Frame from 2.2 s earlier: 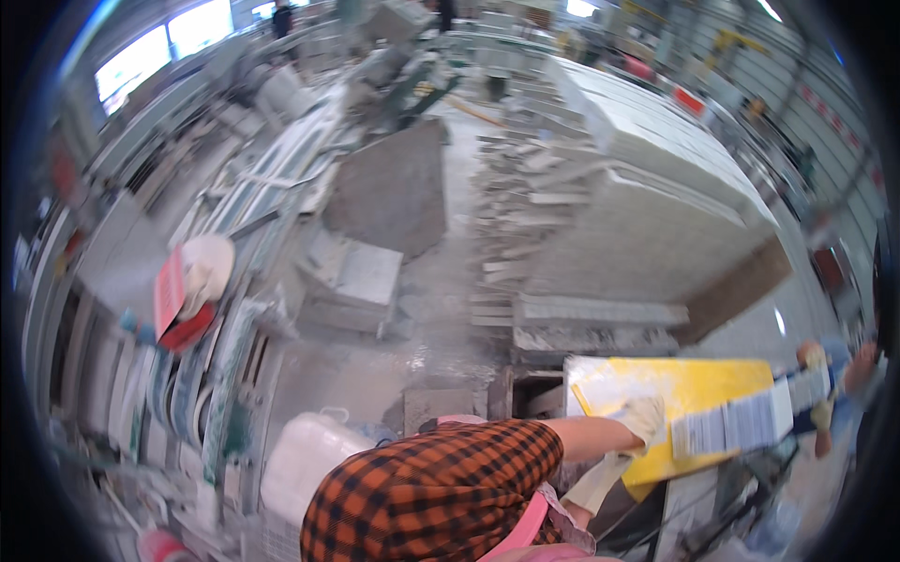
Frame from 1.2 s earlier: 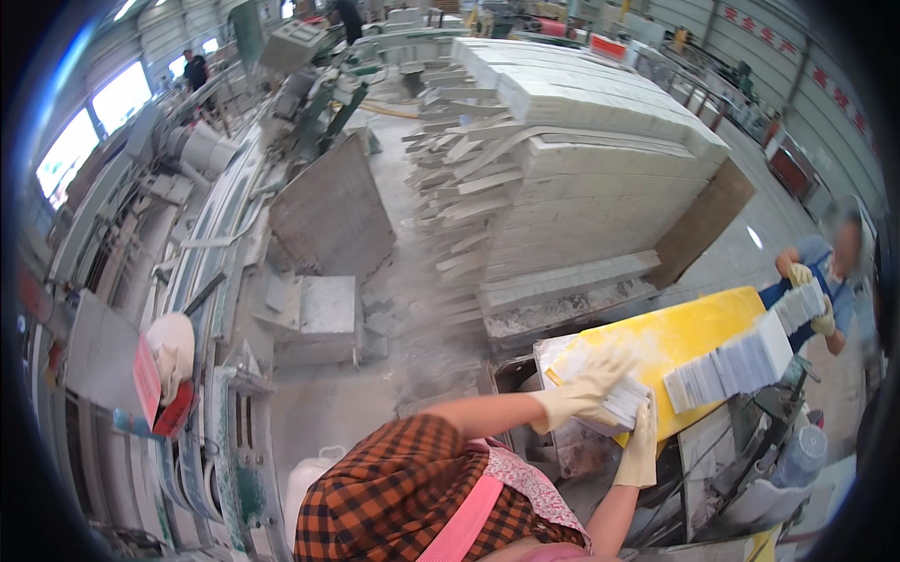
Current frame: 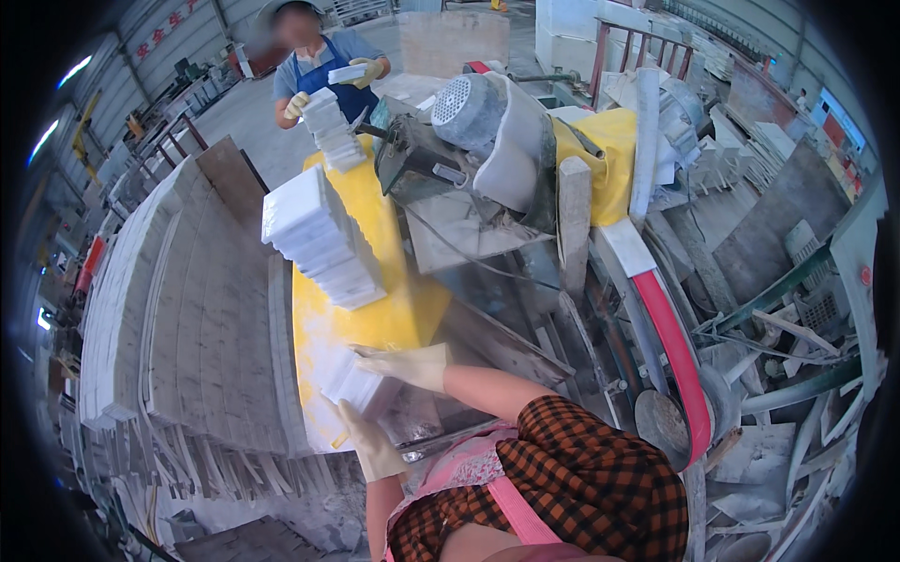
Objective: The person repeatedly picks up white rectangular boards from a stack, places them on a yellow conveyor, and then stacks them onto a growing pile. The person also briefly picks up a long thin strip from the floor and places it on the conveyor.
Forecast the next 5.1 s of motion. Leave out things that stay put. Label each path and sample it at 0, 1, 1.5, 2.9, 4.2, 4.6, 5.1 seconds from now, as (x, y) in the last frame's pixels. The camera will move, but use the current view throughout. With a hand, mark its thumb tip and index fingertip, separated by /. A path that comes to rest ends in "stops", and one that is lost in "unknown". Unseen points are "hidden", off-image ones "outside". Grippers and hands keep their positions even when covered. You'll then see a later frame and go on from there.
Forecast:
small stack of white marble tiles: (349, 382) (357, 383) (357, 380) (306, 399) (204, 396) (143, 333) (164, 218)
left hand: (337, 401)/(327, 385) (369, 409)/(319, 358) (381, 400)/(335, 368) (290, 405)/(299, 391) (212, 418)/(182, 383) (154, 351)/(124, 320) (164, 236)/(161, 204)
right hand: (367, 361)/(356, 333) (358, 365)/(350, 352) (361, 367)/(352, 355) (414, 373)/(409, 352) (323, 359)/(329, 336) (185, 337)/(177, 316) (200, 252)/(206, 254)

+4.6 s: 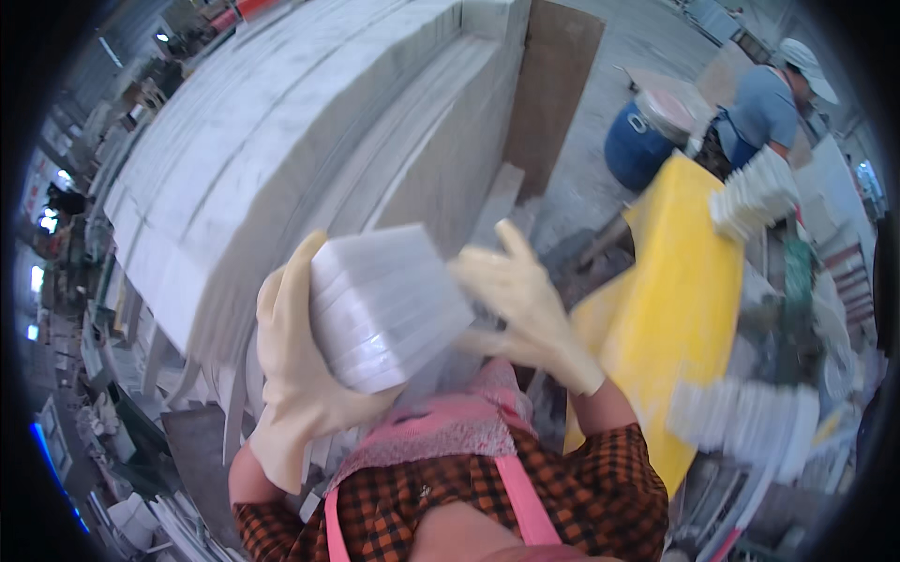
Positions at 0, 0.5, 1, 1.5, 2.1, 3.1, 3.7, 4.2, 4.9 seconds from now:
small stack of white marble tiles: (387, 305) (490, 43) (484, 29) (476, 30) stops
left hand: (390, 349)/(326, 226) (465, 63)/(490, 13) (444, 35)/(490, 10) (447, 33)/(484, 4) (439, 32)/outside (373, 62)/(368, 48) (371, 64)/(366, 49) (355, 69)/(352, 54) (373, 45)/(360, 40)
right hand: (461, 329)/(468, 278) (511, 144)/(513, 151) (544, 206)/(537, 213) (527, 210)/(519, 219) (512, 42)/(519, 38) (487, 16)/(480, 11) (525, 10)/(516, 17) (528, 27)/(517, 32) (616, 168)/(618, 160)

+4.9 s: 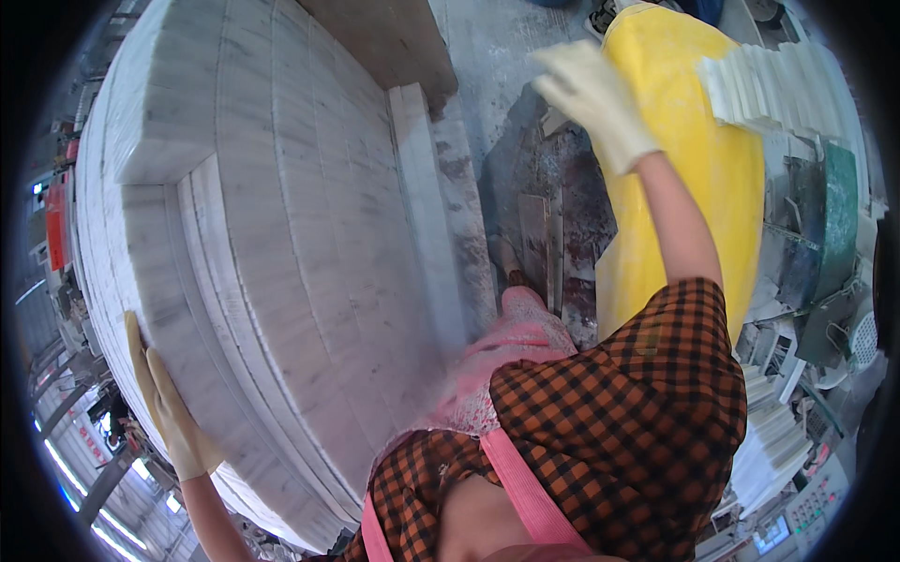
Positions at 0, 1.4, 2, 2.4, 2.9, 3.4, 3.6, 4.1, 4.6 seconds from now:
long thin white strip: hidden (392, 25) (392, 25) (392, 25) (392, 25) (392, 25) (392, 25) (395, 26) (383, 7)
left hand: (148, 354)/(133, 319) outside outside outside outside outside outside outside outside
right hand: (536, 89)/(533, 63) (643, 91)/(646, 79) outside outside outside outside outside outside outside

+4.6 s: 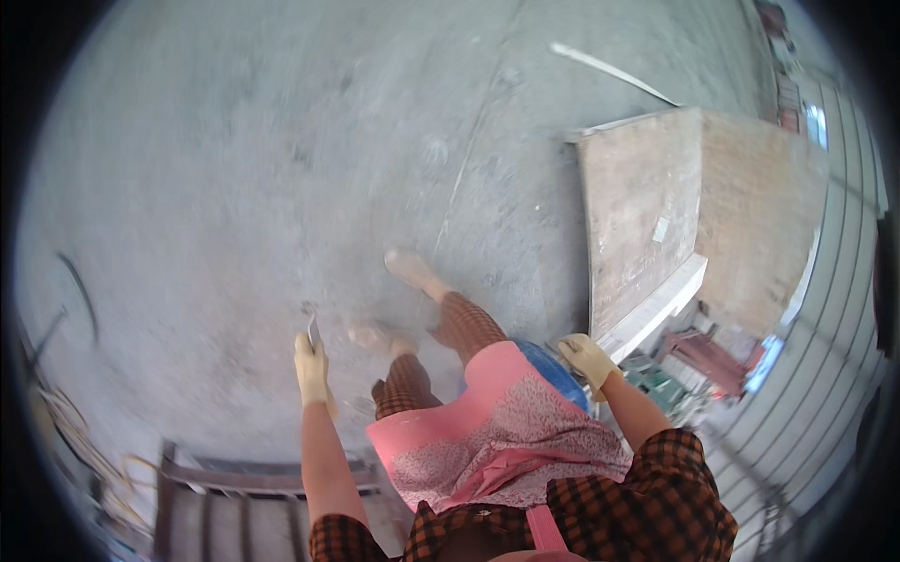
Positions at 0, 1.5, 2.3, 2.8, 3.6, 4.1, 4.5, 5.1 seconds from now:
long thin white strip: (314, 334) (341, 251) (249, 425) (314, 381) outside outside outside outside
long thin white strip: (616, 73) outside hidden hidden outside outside outside outside
left hand: (316, 339)/(312, 336) (489, 64)/(487, 57) outside outside (474, 555)/(506, 551) (500, 553)/(510, 553) (487, 538)/(476, 550) outside
right hand: (557, 341)/(559, 346) outside outside outside outside outside outside unknown

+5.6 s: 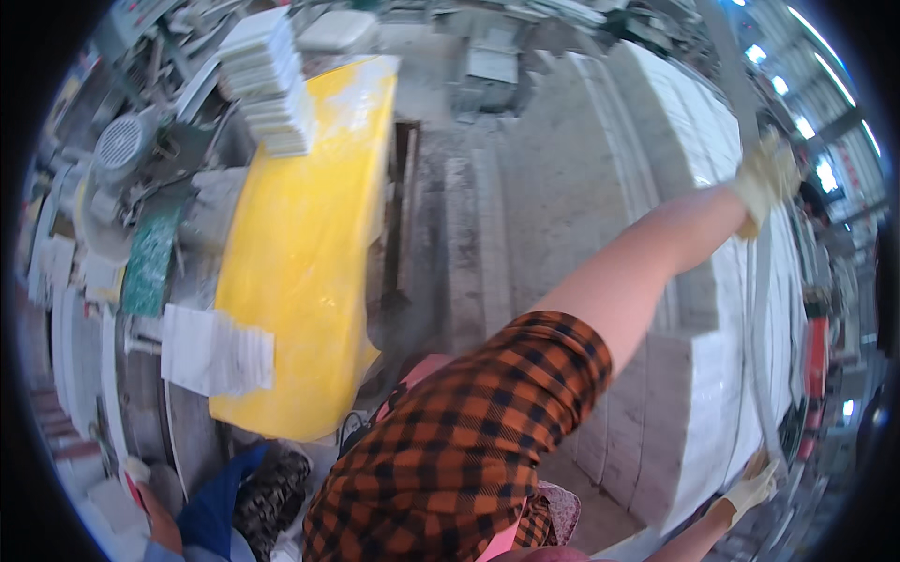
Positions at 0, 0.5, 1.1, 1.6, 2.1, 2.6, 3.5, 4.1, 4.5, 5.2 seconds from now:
long thin white strip: (759, 267) (706, 186) (674, 164) (758, 140) hidden hidden hidden hidden hidden hidden
long thin white strip: (761, 263) (708, 183) (676, 163) (760, 136) hidden hidden hidden hidden hidden hidden
white square marble tile: hidden hidden hidden hidden hidden hidden hidden (242, 59) (242, 59) (229, 76)
left hand: (762, 203)/(792, 179) (508, 187)/(511, 161) (513, 275)/(509, 267) (406, 144)/(400, 134) (380, 117)/(371, 107) (383, 132)/(374, 124) (357, 75)/(360, 79) (296, 71)/(298, 82) (266, 63)/(269, 71) (276, 68)/(274, 76)
right hand: (774, 463)/(770, 460) (754, 455)/(758, 445) (710, 212)/(720, 188) (776, 235)/(788, 236) (770, 288)/(775, 284) outside (374, 20)/(375, 25) (270, 63)/(245, 54) (258, 59)/(235, 53) (246, 69)/(217, 73)

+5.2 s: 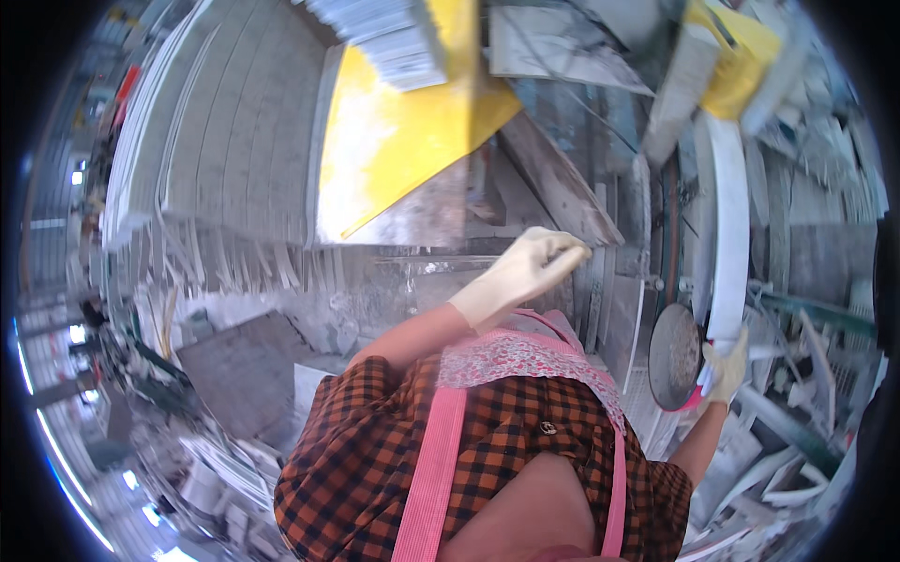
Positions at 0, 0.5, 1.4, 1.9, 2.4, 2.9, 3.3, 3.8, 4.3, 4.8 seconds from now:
white square marble tile: (726, 323) (373, 180) (343, 176) (342, 176) (354, 181) (370, 172) (370, 159) (377, 162) (362, 158) (364, 160)
white square marble tile: hidden hidden (720, 327) (725, 305) (725, 272) (579, 184) (387, 158) (388, 161) (373, 158) (375, 161)
left hand: (576, 255)/(581, 252) (397, 197)/(400, 168) (344, 164)/(344, 160) (344, 163)/(336, 158) (357, 169)/(340, 167) (366, 161)/(357, 158) (367, 142)/(373, 151) (383, 158)/(350, 144) (371, 157)/(350, 146) (369, 153)/(341, 149)
right hand: (705, 349)/(750, 324) (373, 210)/(367, 143) (694, 350)/(730, 325) (712, 326)/(733, 304) (709, 292)/(735, 266) (592, 196)/(586, 194) (364, 179)/(391, 158) (609, 197)/(617, 183) (710, 259)/(732, 256) (710, 258)/(731, 260)

